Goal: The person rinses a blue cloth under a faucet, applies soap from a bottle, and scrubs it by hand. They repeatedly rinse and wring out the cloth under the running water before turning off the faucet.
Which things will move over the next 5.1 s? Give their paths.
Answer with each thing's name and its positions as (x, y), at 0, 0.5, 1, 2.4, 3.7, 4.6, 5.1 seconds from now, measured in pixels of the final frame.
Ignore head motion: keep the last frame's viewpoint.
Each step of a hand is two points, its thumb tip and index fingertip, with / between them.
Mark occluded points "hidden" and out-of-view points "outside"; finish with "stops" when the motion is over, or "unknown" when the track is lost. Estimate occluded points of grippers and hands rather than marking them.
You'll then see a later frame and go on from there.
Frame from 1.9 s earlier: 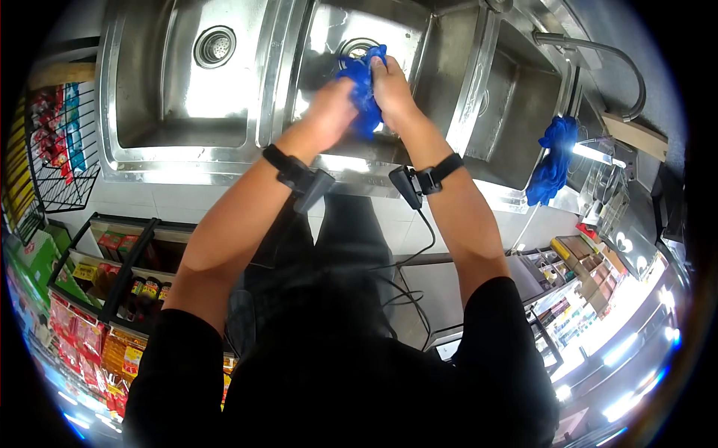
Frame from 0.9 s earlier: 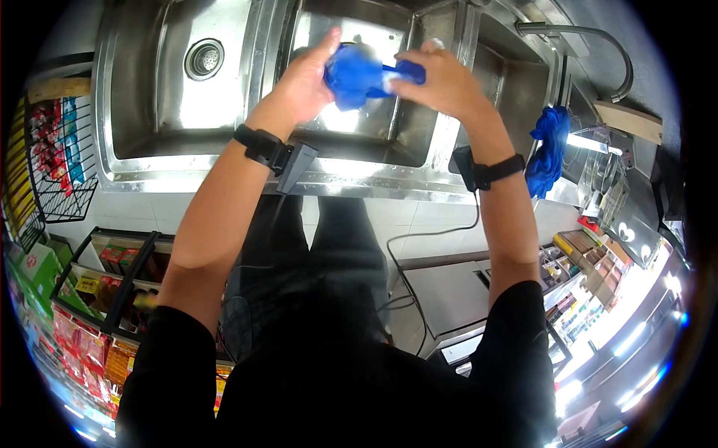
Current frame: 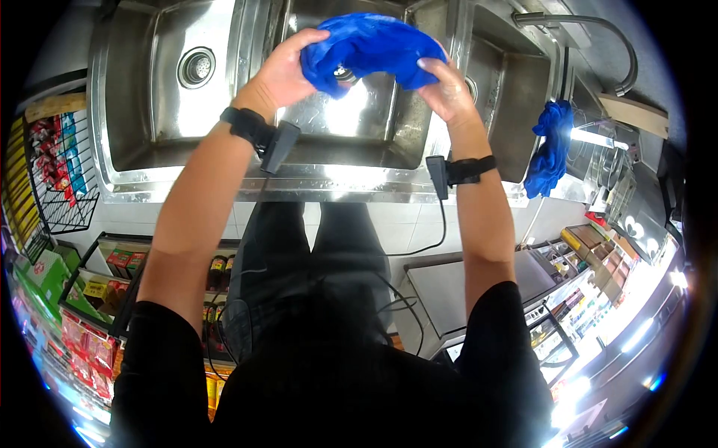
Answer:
blue cloth: (372, 47) (364, 67) (345, 76) (333, 79) (332, 81) (367, 77) (367, 63)
left hand: (323, 29)/(344, 35) (340, 76)/(362, 42) (304, 49)/(308, 57) (329, 51)/(335, 76) (296, 69)/(312, 57) (356, 86)/(359, 79) (352, 49)/(353, 79)
right hand: (423, 62)/(417, 39) (389, 56)/(359, 56) (377, 38)/(352, 45) (353, 63)/(350, 71) (379, 62)/(350, 66) (384, 46)/(391, 35) (380, 45)/(372, 46)

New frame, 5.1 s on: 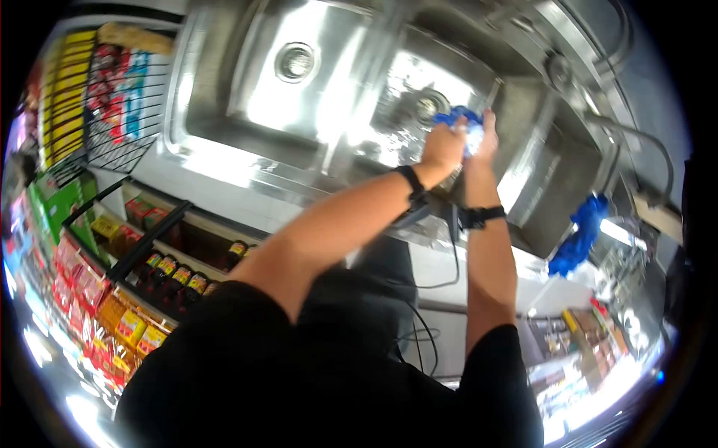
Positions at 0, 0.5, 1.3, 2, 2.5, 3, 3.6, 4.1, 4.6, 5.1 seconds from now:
blue cloth: (466, 128) (457, 153) (448, 150) (444, 138) (435, 127) (471, 145) (477, 145) (458, 138) (453, 128) (453, 120)
left hand: (460, 113)/(449, 137) (457, 121)/(456, 128) (434, 127)/(434, 138) (438, 112)/(430, 126) (432, 84)/(429, 109) (471, 119)/(456, 136) (474, 118)/(457, 136) (452, 156)/(449, 139) (447, 126)/(453, 110) (427, 101)/(440, 95)
right hand: (480, 115)/(471, 113) (469, 129)/(453, 126) (452, 128)/(446, 128) (457, 121)/(453, 121) (445, 127)/(444, 117) (472, 120)/(464, 122) (472, 117)/(469, 117) (480, 115)/(474, 117) (487, 130)/(475, 118) (501, 130)/(498, 121)

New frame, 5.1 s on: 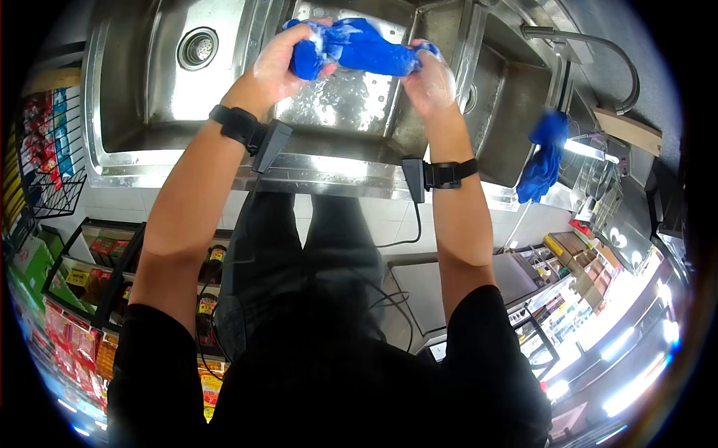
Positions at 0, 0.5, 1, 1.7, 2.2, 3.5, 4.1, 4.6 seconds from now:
blue cloth: (357, 48) (336, 28) (340, 22) (365, 42) (352, 62) (352, 71) (370, 83) (360, 69)
left hand: (316, 33)/(334, 25) (302, 9)/(309, 10) (351, 2)/(346, 22) (370, 28)/(354, 48) (353, 40)/(336, 58) (344, 64)/(356, 69) (374, 76)/(369, 76) (359, 64)/(348, 78)
right hand: (419, 48)/(413, 40) (371, 24)/(367, 22) (355, 19)/(353, 24) (377, 29)/(357, 37) (358, 47)/(338, 64) (371, 65)/(369, 65) (371, 74)/(366, 73) (366, 59)/(367, 56)

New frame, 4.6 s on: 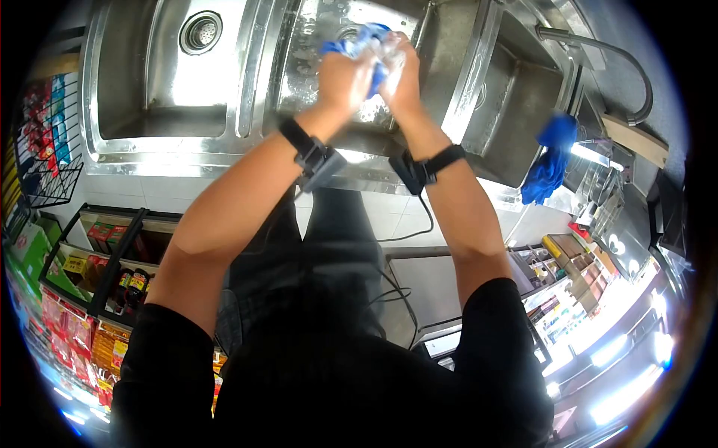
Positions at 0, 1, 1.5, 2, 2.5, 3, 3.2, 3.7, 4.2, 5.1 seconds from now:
blue cloth: (371, 58) (376, 54) (361, 55) (368, 60) (370, 71) (384, 63) (386, 63) (386, 62) (397, 43) (393, 49)
left hand: (371, 54)/(358, 67) (384, 57)/(378, 65) (372, 30)/(363, 54) (367, 48)/(361, 50) (370, 50)/(384, 49) (323, 43)/(332, 42) (329, 33)/(340, 41) (378, 39)/(382, 48) (363, 18)/(359, 26) (400, 41)/(409, 41)
right hand: (378, 49)/(380, 46) (404, 31)/(387, 48) (370, 35)/(367, 47) (371, 48)/(362, 49) (375, 73)/(378, 54) (455, 73)/(443, 60) (463, 77)/(449, 66) (399, 71)/(407, 57) (449, 51)/(457, 38) (405, 86)/(430, 19)

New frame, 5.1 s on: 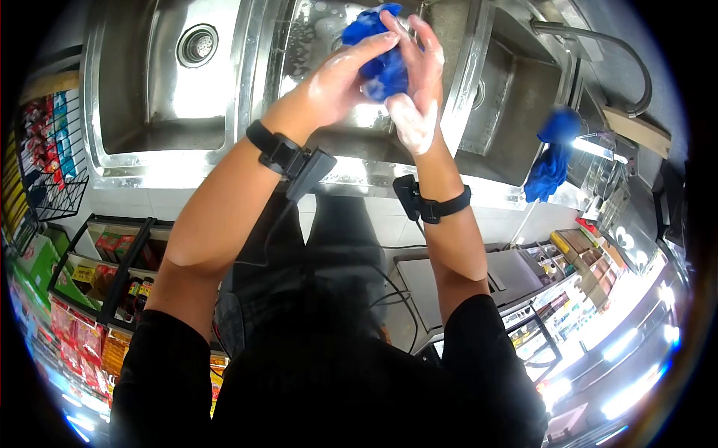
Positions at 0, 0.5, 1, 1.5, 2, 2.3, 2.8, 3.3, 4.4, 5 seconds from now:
blue cloth: (379, 56) (386, 60) (395, 67) (376, 64) (380, 73) (365, 76) (367, 73) (371, 65) (369, 69) (375, 73)
left hand: (385, 47)/(396, 46) (361, 61)/(371, 38) (379, 46)/(389, 60) (373, 37)/(368, 58) (375, 50)/(373, 64) (369, 36)/(375, 49) (377, 37)/(380, 48) (368, 24)/(374, 21) (365, 46)/(361, 48) (370, 52)/(369, 47)
right hand: (392, 92)/(413, 23) (415, 64)/(425, 50) (420, 51)/(422, 41) (385, 44)/(381, 44) (381, 54)/(376, 47) (373, 59)/(372, 53) (377, 50)/(367, 48) (387, 37)/(377, 32) (376, 40)/(369, 44) (395, 41)/(380, 44)

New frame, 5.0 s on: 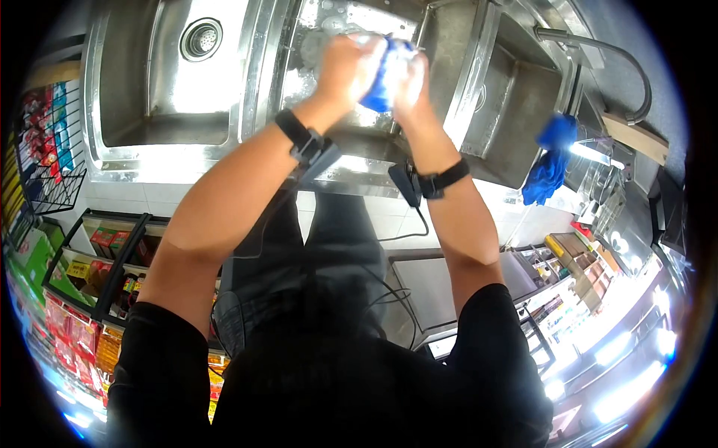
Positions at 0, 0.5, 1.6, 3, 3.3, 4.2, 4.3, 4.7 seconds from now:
blue cloth: (384, 74) (389, 73) (371, 74) (359, 77) (340, 71) (346, 78) (347, 77) (358, 65)
left hand: (380, 53)/(379, 48) (382, 55)/(384, 63) (372, 32)/(371, 41) (369, 41)/(363, 55) (354, 27)/(361, 43) (359, 41)/(354, 56) (352, 32)/(358, 45) (338, 56)/(345, 51)
right hand: (405, 43)/(390, 46) (399, 35)/(385, 47) (390, 45)/(385, 61) (383, 43)/(366, 47) (370, 41)/(364, 49) (370, 48)/(357, 46) (369, 47)/(362, 47) (358, 79)/(374, 56)

